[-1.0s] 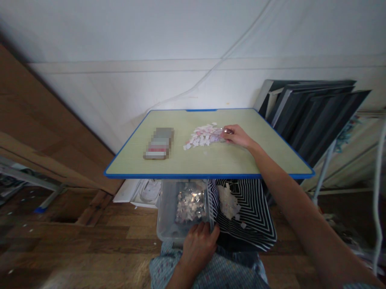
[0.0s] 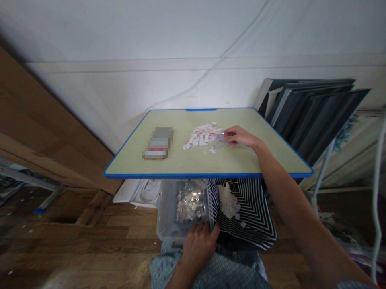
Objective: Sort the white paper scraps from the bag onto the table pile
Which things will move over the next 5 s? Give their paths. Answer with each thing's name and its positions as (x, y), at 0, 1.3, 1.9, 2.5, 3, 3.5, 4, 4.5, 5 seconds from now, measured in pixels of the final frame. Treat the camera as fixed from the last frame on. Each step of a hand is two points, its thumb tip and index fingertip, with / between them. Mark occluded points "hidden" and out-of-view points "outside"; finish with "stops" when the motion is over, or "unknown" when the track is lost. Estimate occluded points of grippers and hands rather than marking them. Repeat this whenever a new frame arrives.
clear plastic protractor: (222, 140) (226, 138) (226, 138) (225, 138) (227, 139) (228, 137) (227, 137) (226, 140) (230, 139)
right hand: (223, 140)/(229, 142) (226, 137)/(234, 140) (225, 137)/(232, 140) (225, 136)/(232, 140) (228, 137)/(235, 140) (229, 136)/(236, 139) (227, 138)/(234, 141) (225, 142)/(233, 143) (231, 140)/(239, 142)

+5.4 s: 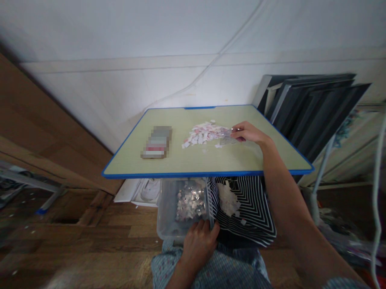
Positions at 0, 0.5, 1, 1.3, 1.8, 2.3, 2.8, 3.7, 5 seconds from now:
clear plastic protractor: (229, 137) (227, 137) (230, 134) (228, 138) (221, 143) (221, 142) (219, 145) (228, 155) (230, 165)
right hand: (231, 136)/(238, 139) (228, 136)/(235, 139) (229, 136)/(237, 139) (228, 139)/(235, 142) (221, 142)/(228, 143) (222, 141)/(227, 143) (221, 144)/(226, 146) (227, 154)/(233, 154) (232, 167)/(235, 166)

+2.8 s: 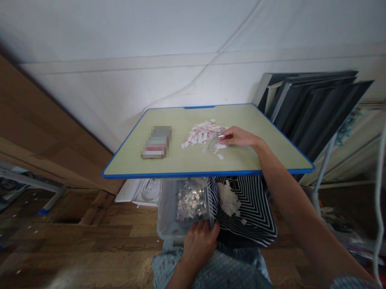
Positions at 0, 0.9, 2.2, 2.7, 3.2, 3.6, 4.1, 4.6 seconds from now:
clear plastic protractor: (219, 144) (228, 155) (230, 165) (228, 163) (231, 160) (228, 146) (230, 137) (220, 144)
right hand: (220, 143)/(226, 145) (227, 154)/(233, 153) (231, 167)/(235, 166) (230, 166)/(237, 164) (232, 164)/(239, 161) (227, 147)/(235, 148) (229, 137)/(238, 139) (223, 144)/(232, 145)

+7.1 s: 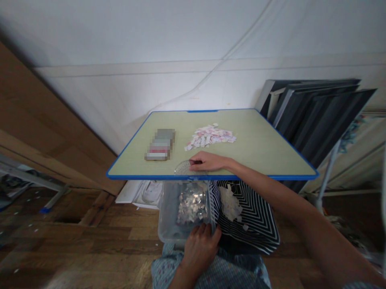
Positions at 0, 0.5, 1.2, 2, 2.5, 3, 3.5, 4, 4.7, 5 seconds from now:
clear plastic protractor: (188, 168) (198, 152) (230, 134) (227, 137) (224, 140) (225, 139) (227, 139) (228, 138) (230, 137) (231, 140)
right hand: (189, 168)/(200, 167) (198, 152)/(203, 157) (228, 133)/(230, 133) (228, 135)/(229, 136) (226, 138)/(227, 138) (226, 140)/(226, 140) (227, 140)/(229, 142) (229, 138)/(232, 139) stops

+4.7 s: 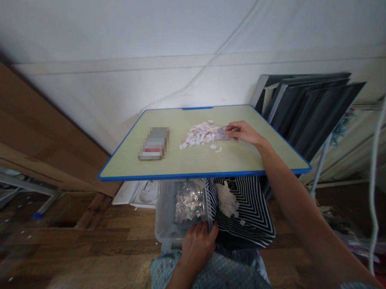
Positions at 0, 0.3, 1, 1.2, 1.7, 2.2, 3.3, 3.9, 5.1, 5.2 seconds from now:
clear plastic protractor: (224, 134) (226, 137) (226, 133) (225, 134) (223, 136) (215, 143) (221, 134) (221, 134) (216, 137) (216, 138)
right hand: (224, 136)/(226, 136) (225, 137)/(227, 138) (227, 132)/(230, 134) (226, 134)/(228, 136) (224, 136)/(226, 138) (215, 142)/(217, 143) (222, 132)/(225, 135) (222, 135)/(225, 137) (217, 136)/(220, 138) (217, 137)/(220, 138)

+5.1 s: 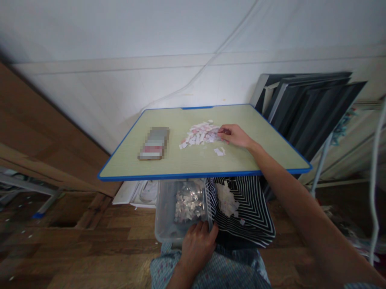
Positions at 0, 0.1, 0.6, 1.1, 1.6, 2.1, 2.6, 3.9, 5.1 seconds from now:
clear plastic protractor: (216, 136) (216, 137) (221, 137) (216, 140) (216, 141) (224, 136) (224, 136) (221, 135) (217, 137)
right hand: (217, 136)/(221, 137) (217, 136)/(221, 138) (220, 139)/(223, 140) (217, 141)/(221, 142) (217, 142)/(222, 144) (225, 135)/(230, 138) (226, 136)/(229, 139) (221, 136)/(226, 138) (220, 137)/(223, 140)

